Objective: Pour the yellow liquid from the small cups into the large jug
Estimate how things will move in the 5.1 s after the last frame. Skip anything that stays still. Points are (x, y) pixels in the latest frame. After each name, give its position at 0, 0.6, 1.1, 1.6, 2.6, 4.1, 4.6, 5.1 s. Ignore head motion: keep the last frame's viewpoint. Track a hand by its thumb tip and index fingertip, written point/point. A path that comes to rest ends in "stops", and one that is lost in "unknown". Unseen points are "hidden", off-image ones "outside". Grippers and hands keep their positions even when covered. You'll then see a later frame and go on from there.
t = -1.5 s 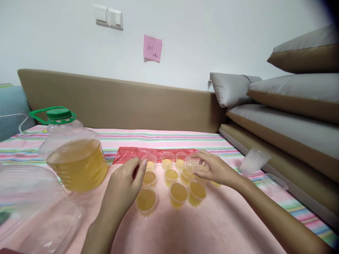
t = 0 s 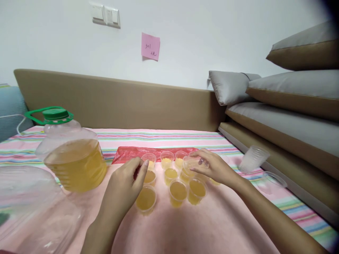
small clear plastic cup: (191, 164) (192, 163) (192, 162) (193, 162) (282, 169) (273, 179) stops
small clear plastic cup: hidden hidden hidden hidden (218, 161) (218, 161) (219, 161) (233, 151)
right hand: (190, 167)/(190, 158) (192, 165)/(193, 155) (190, 165)/(191, 155) (192, 164)/(193, 155) (272, 168)/(287, 166) (273, 176)/(281, 172) (219, 163)/(219, 151) (232, 150)/(236, 141)

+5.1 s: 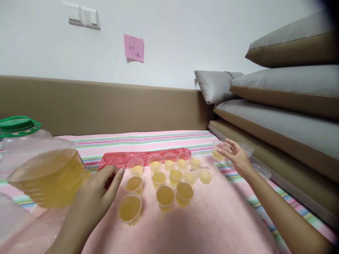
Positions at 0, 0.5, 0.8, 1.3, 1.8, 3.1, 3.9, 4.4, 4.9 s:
small clear plastic cup: (220, 150) (202, 156) (181, 160) (155, 158) (148, 158) (148, 158) (142, 159) (137, 161) (132, 159)
left hand: (125, 173)/(114, 187) (122, 172)/(112, 189) (119, 173)/(109, 190) (109, 184)/(116, 184) (122, 180)/(123, 168) (124, 181)/(127, 168) (127, 181)/(128, 167) (126, 180)/(124, 166) (130, 167)/(125, 150)
right hand: (218, 149)/(223, 140) (204, 151)/(201, 141) (178, 161)/(180, 146) (148, 161)/(153, 146) (141, 163)/(143, 148) (141, 168)/(136, 151) (137, 168)/(131, 154) (133, 168)/(127, 155) (128, 168)/(123, 157)

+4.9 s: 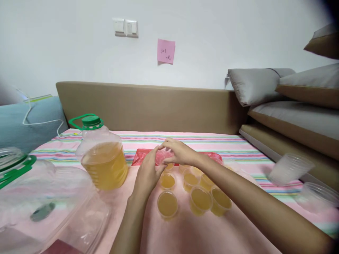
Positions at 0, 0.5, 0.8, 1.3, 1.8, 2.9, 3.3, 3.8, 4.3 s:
small clear plastic cup: (165, 155) (171, 151) (172, 151) (172, 152) (172, 152) (173, 150) (173, 150) (172, 151) (172, 153)
right hand: (163, 163)/(159, 152) (166, 156)/(166, 143) (166, 156)/(165, 144) (168, 157)/(166, 144) (168, 153)/(166, 141) (170, 154)/(172, 129) (170, 155)/(169, 136) (171, 155)/(167, 141) (170, 156)/(167, 144)

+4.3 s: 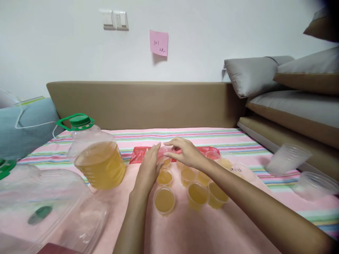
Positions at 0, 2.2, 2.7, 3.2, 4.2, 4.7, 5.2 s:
small clear plastic cup: (167, 150) outside (330, 173) (328, 177) (323, 184) stops
small clear plastic cup: hidden (240, 174) (240, 174) (240, 174) (241, 175) (246, 176) (237, 153)
right hand: (165, 153)/(162, 141) outside (321, 170)/(338, 165) unknown

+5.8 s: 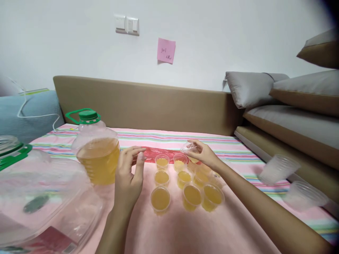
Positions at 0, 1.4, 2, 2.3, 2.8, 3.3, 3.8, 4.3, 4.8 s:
small clear plastic cup: (193, 152) (186, 153) (186, 149) (188, 147) stops
left hand: (142, 154)/(146, 150) (155, 159)/(156, 154) (182, 160)/(185, 142) (183, 157)/(181, 144) (182, 158)/(183, 146) (182, 158)/(183, 144) (182, 158)/(184, 142) (182, 159)/(184, 141) (179, 159)/(184, 143)
right hand: (187, 150)/(188, 140) (181, 161)/(182, 148) (184, 157)/(181, 143) (184, 149)/(187, 133) (184, 150)/(183, 140) (184, 150)/(183, 139) (184, 148)/(183, 139) (184, 148)/(184, 135) (185, 149)/(187, 133)

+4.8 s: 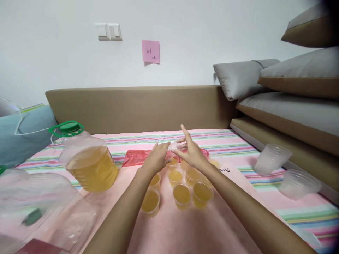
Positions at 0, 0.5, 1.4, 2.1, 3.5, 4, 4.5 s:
small clear plastic cup: (177, 147) (178, 147) (181, 150) (186, 149) (303, 178) stops
left hand: (170, 160)/(173, 144) (171, 159)/(174, 142) (167, 151)/(181, 142) (170, 145)/(182, 137) (129, 170)/(120, 159) (129, 170)/(122, 163) (124, 171)/(116, 162)
right hand: (173, 150)/(174, 133) (174, 150)/(173, 140) (179, 158)/(177, 148) (179, 146)/(180, 136) (300, 178)/(306, 169) (293, 169)/(309, 154) (218, 168)/(213, 152)

